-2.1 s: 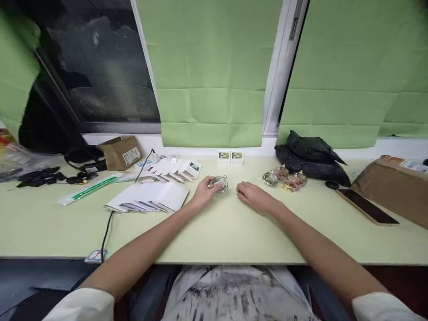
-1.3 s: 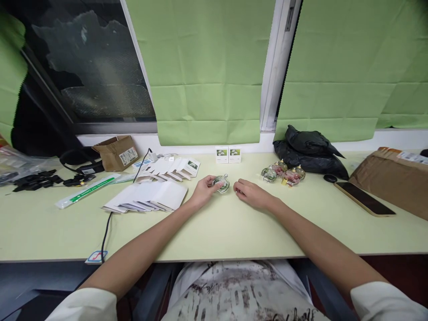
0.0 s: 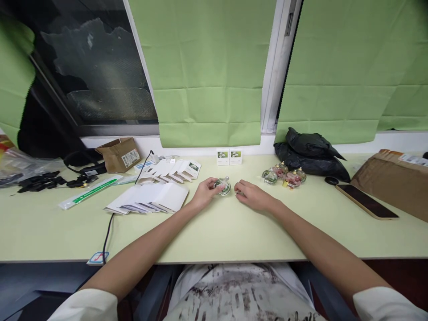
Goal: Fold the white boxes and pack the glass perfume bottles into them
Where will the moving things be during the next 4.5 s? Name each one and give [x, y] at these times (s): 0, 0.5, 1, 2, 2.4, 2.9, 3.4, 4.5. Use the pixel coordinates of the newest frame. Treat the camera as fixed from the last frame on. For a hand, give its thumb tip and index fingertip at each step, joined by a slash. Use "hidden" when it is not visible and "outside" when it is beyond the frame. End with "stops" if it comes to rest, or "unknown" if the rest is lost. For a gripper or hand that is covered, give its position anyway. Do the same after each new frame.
round clear glass perfume bottle: [223, 187] [228, 192] [233, 197] [287, 184] stops
left hand: [226, 186]/[222, 183] [231, 193]/[229, 188] [234, 199]/[232, 192] [221, 183]/[224, 186] stops
right hand: [239, 194]/[236, 194] [235, 186]/[233, 186] [237, 188]/[237, 189] [285, 176]/[291, 177] [287, 177]/[291, 178] [283, 174]/[291, 176] [244, 186]/[241, 183] [284, 186]/[278, 184]

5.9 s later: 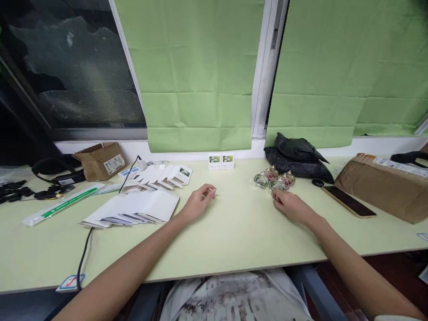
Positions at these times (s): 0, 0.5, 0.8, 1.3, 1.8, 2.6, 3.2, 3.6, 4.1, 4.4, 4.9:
white perfume box with green picture: [215, 161] [215, 161] [215, 161] [215, 161] [215, 161] [215, 161] [216, 159] [218, 182] [218, 189] stops
left hand: [215, 190]/[216, 192] [215, 191]/[217, 192] [215, 191]/[217, 193] [216, 193]/[217, 193] [213, 192]/[214, 193] [213, 168]/[210, 154] [216, 163]/[215, 157] [219, 179]/[214, 175] [223, 206]/[220, 187] [222, 202]/[216, 181] [218, 204]/[217, 181]
right hand: [276, 199]/[276, 201] [283, 203]/[282, 206] [284, 203]/[280, 203] [280, 200]/[275, 200] [231, 189]/[229, 190] [231, 190]/[228, 187] [231, 191]/[229, 187] [231, 191]/[228, 188] [229, 191]/[228, 191] [229, 184]/[227, 188] [226, 191]/[225, 188]

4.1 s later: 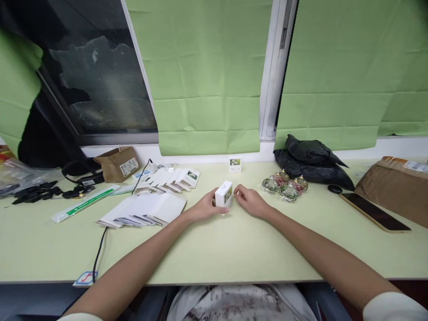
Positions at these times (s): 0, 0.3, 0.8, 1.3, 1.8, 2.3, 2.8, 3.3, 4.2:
left hand: [230, 211]/[227, 192] [228, 207]/[223, 185] [225, 209]/[224, 185] [229, 213]/[226, 186] [228, 212]/[226, 187] [226, 204]/[222, 185] [224, 201]/[219, 183] stops
right hand: [237, 195]/[235, 195] [236, 189]/[234, 192] [233, 195]/[232, 193] [234, 196]/[232, 194] [236, 197]/[232, 196] [238, 193]/[232, 192] [233, 192]/[238, 201] [233, 194]/[227, 182] [235, 195]/[226, 190]

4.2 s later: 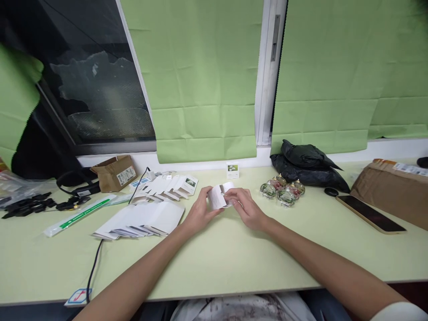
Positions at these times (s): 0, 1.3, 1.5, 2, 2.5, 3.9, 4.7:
white perfume box with green picture: [219, 197] [225, 201] [224, 201] [215, 196] [213, 191] [210, 191] [207, 190]
plain white cardboard box insert: hidden hidden hidden hidden hidden [234, 186] [225, 222]
left hand: [221, 209]/[215, 189] [226, 215]/[226, 192] [225, 213]/[224, 192] [216, 202]/[213, 191] [218, 200]/[208, 183] [212, 200]/[208, 181] [205, 185]/[209, 186]
right hand: [234, 201]/[225, 196] [229, 206]/[229, 205] [234, 203]/[233, 201] [240, 190]/[242, 190] [241, 196]/[240, 187] [252, 182]/[251, 187] [234, 203]/[235, 203]

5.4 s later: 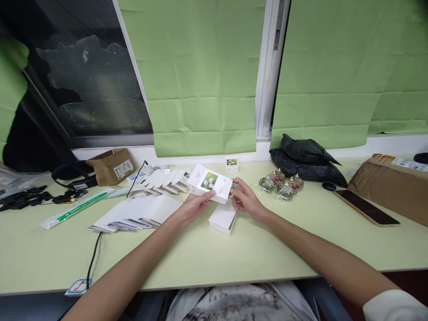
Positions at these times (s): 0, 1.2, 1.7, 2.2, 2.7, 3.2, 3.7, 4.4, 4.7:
white perfume box with green picture: [211, 184] [209, 182] [212, 185] [218, 191] [223, 186] [223, 194] [223, 181] [200, 176] [192, 176]
left hand: [215, 191]/[216, 181] [212, 186]/[212, 178] [214, 187]/[213, 181] [214, 187]/[218, 190] [214, 187]/[217, 184] [212, 185]/[216, 184] [215, 185]/[209, 175] [197, 172]/[195, 164] [188, 173]/[186, 169]
right hand: [231, 190]/[229, 185] [234, 193]/[227, 193] [232, 188]/[235, 184] [230, 190]/[229, 193] [235, 189]/[232, 185] [235, 188]/[231, 190] [237, 180]/[235, 182] [236, 186]/[233, 189] [235, 188]/[232, 191]

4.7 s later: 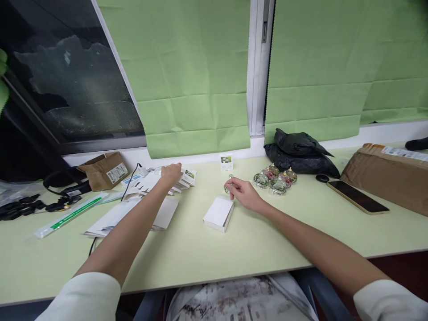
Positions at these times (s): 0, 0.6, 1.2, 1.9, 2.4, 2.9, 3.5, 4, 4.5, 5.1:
plain white cardboard box insert: [219, 214] [219, 214] [219, 214] [214, 210] [206, 187] [211, 197] [215, 202] [209, 192] [205, 189] [209, 199]
left hand: [183, 173]/[181, 169] [201, 185]/[199, 182] [209, 185]/[207, 184] [214, 220]/[209, 196] [207, 192]/[201, 183] [203, 192]/[215, 193] [209, 196]/[218, 191] [206, 193]/[214, 190] [201, 188]/[210, 188] [209, 197]/[212, 193]
right hand: [228, 186]/[226, 189] [228, 187]/[226, 192] [239, 177]/[238, 177] [224, 202]/[227, 201] [221, 198]/[225, 202] [224, 193]/[226, 200] [227, 194]/[229, 200] [223, 194]/[226, 198] [223, 192]/[220, 194] [220, 197]/[218, 198]

